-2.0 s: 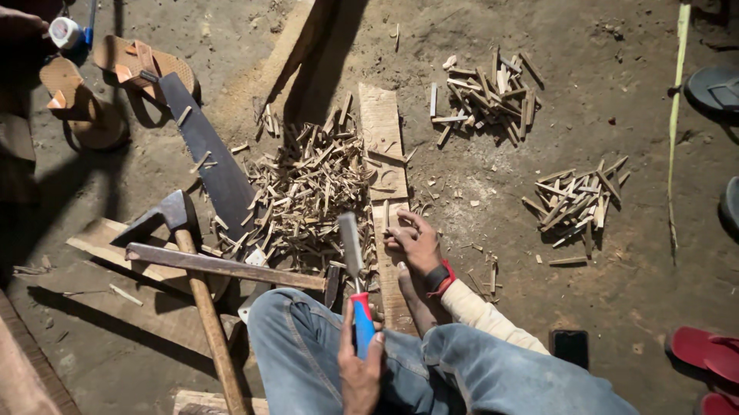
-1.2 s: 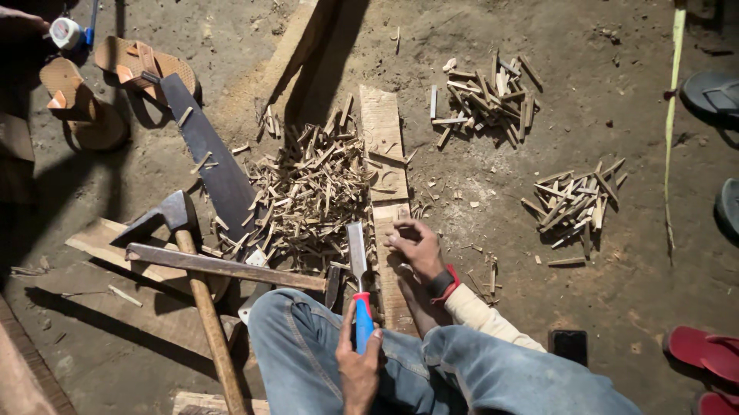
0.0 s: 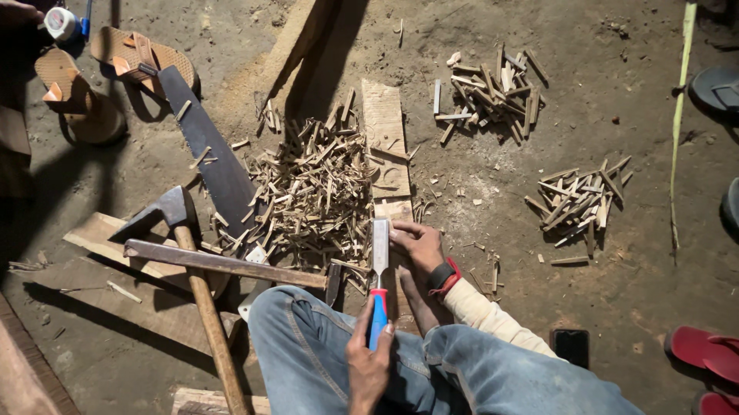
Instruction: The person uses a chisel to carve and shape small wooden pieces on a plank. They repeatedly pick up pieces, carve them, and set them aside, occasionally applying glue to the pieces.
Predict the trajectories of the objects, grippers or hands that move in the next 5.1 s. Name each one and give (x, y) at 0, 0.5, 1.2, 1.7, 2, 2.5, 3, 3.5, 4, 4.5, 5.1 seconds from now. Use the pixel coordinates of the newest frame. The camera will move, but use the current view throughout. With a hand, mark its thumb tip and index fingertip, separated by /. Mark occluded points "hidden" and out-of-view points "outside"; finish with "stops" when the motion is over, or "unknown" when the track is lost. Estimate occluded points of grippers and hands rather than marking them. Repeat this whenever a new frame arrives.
chisel with blue and red handle: (379, 285) (378, 287) (385, 272) (360, 253) (377, 282) (381, 283) (383, 279) (371, 257) (372, 274) (374, 274) (379, 277)
left hand: (387, 326)/(371, 296) (380, 330)/(371, 303) (391, 306)/(381, 287) (363, 287)/(352, 262) (379, 319)/(369, 295) (383, 323)/(374, 301) (384, 311)/(374, 292) (370, 293)/(365, 273) (374, 310)/(365, 288) (378, 309)/(367, 290) (382, 309)/(373, 292)

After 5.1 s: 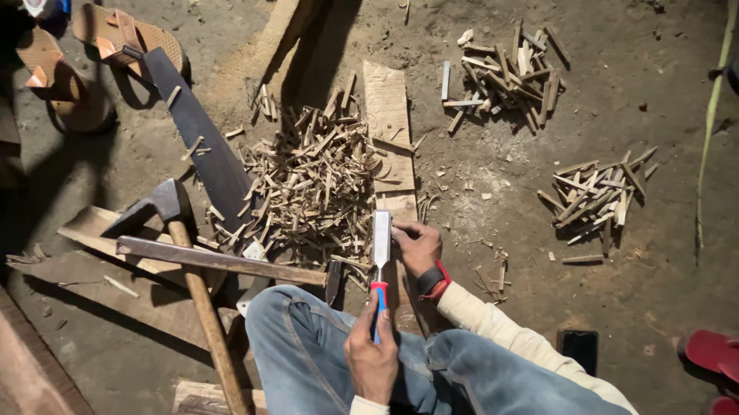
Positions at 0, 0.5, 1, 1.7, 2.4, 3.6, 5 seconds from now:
chisel with blue and red handle: (380, 278) (388, 262) (384, 264) (370, 278) (375, 274) (375, 275) (381, 272)
small wooden peg: hidden hidden hidden hidden hidden (533, 79) (417, 197)
left hand: (383, 312)/(373, 293) (398, 290)/(386, 271) (392, 295)/(381, 272) (375, 314)/(364, 291) (382, 310)/(366, 288) (384, 301)/(365, 281) (389, 308)/(375, 285)
right hand: (395, 230)/(396, 223) (395, 224)/(396, 216) (389, 220)/(389, 212) (400, 219)/(396, 212) (547, 207)/(546, 202) (536, 81)/(539, 74) (425, 218)/(425, 198)

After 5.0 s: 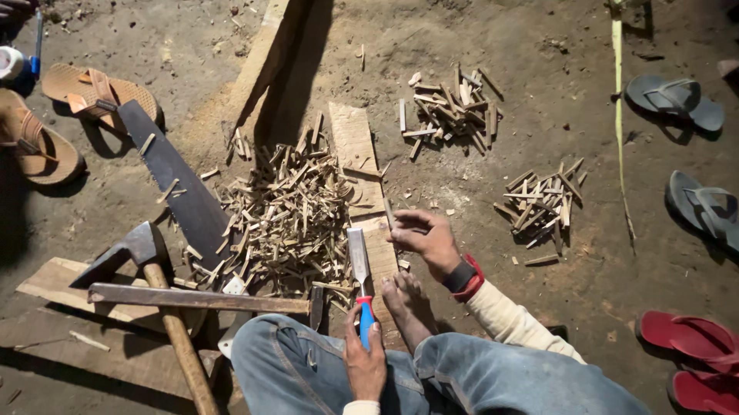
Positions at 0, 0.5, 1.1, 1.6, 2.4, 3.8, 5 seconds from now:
small wooden peg: (389, 217) (373, 241) (365, 232) (363, 228) (365, 234) (367, 235) (363, 225)
right hand: (399, 234)/(396, 217) (386, 257)/(384, 244) (369, 249)/(366, 241) (370, 251)/(366, 242) (374, 246)/(369, 238) (374, 244)/(367, 239) (369, 244)/(362, 241)

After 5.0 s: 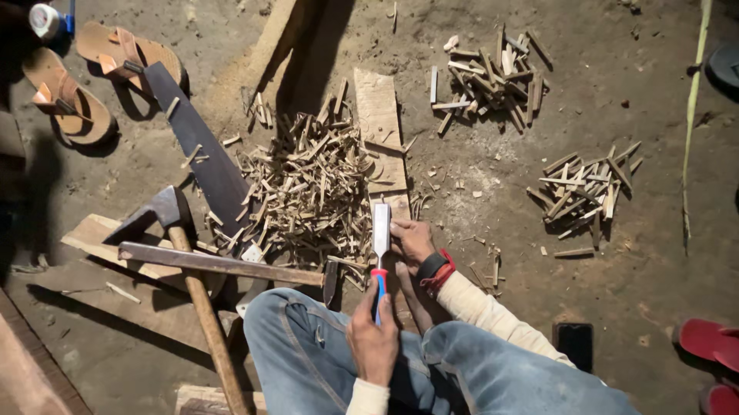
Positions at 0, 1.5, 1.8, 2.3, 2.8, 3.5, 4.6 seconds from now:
chisel with blue and red handle: (380, 265) (378, 269) (379, 265) (369, 264) (367, 267) (375, 291) (377, 284)
small pale wooden peg: (450, 105) (442, 107) (446, 127) (402, 203) (390, 210) (384, 217) (382, 208)
left hand: (385, 298)/(374, 280) (384, 301)/(368, 280) (386, 299)/(371, 277) (375, 300)/(364, 280) (373, 303)/(360, 283) (381, 332)/(368, 306) (380, 317)/(368, 295)
right hand: (388, 222)/(381, 218) (454, 106)/(451, 101) (438, 140)/(440, 110) (423, 196)/(432, 183) (394, 222)/(402, 207) (386, 225)/(397, 204) (391, 227)/(405, 203)

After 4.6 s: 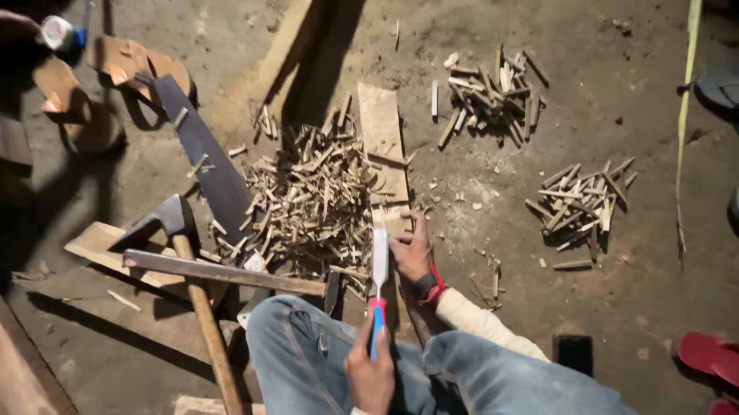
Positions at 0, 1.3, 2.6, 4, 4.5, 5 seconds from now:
chisel with blue and red handle: (379, 294) (367, 260) (384, 297) (373, 289) (387, 278) (390, 260)
small pale wooden peg: (383, 219) (385, 230) (390, 227) (387, 230) (395, 230) (393, 227)
left hand: (382, 326)/(370, 305) (367, 286)/(360, 265) (386, 334)/(376, 312) (385, 326)/(371, 304) (392, 311)/(382, 291) (393, 284)/(382, 263)
right hand: (392, 237)/(406, 214) (387, 233)/(395, 209) (393, 234)/(389, 232) (391, 232)/(386, 233) (393, 234)/(393, 232) (395, 234)/(393, 232)

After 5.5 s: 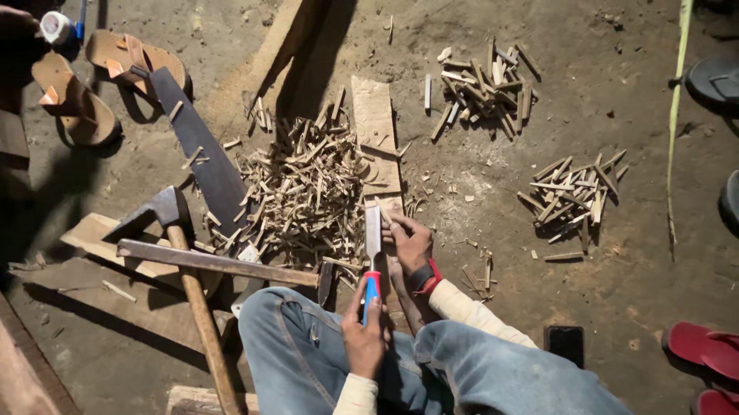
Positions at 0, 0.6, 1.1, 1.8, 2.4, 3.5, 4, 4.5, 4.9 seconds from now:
small pale wooden peg: (386, 217) (388, 223) (378, 202) (378, 230) (383, 228) (387, 233) (388, 231) hidden hidden
left hand: (376, 298)/(368, 275) (381, 313)/(370, 292) (378, 292)/(370, 275) (368, 306)/(355, 284) (376, 318)/(367, 293) (379, 307)/(366, 284) (379, 290)/(356, 272) (383, 291)/(362, 273) (385, 293)/(363, 274)
right hand: (393, 222)/(389, 213) (388, 229)/(383, 222) (383, 232)/(379, 224) (385, 220)/(381, 216) (384, 219)/(380, 215) (387, 229)/(383, 225) (391, 228)/(386, 224) (546, 233)/(547, 223) (582, 173)/(685, 143)

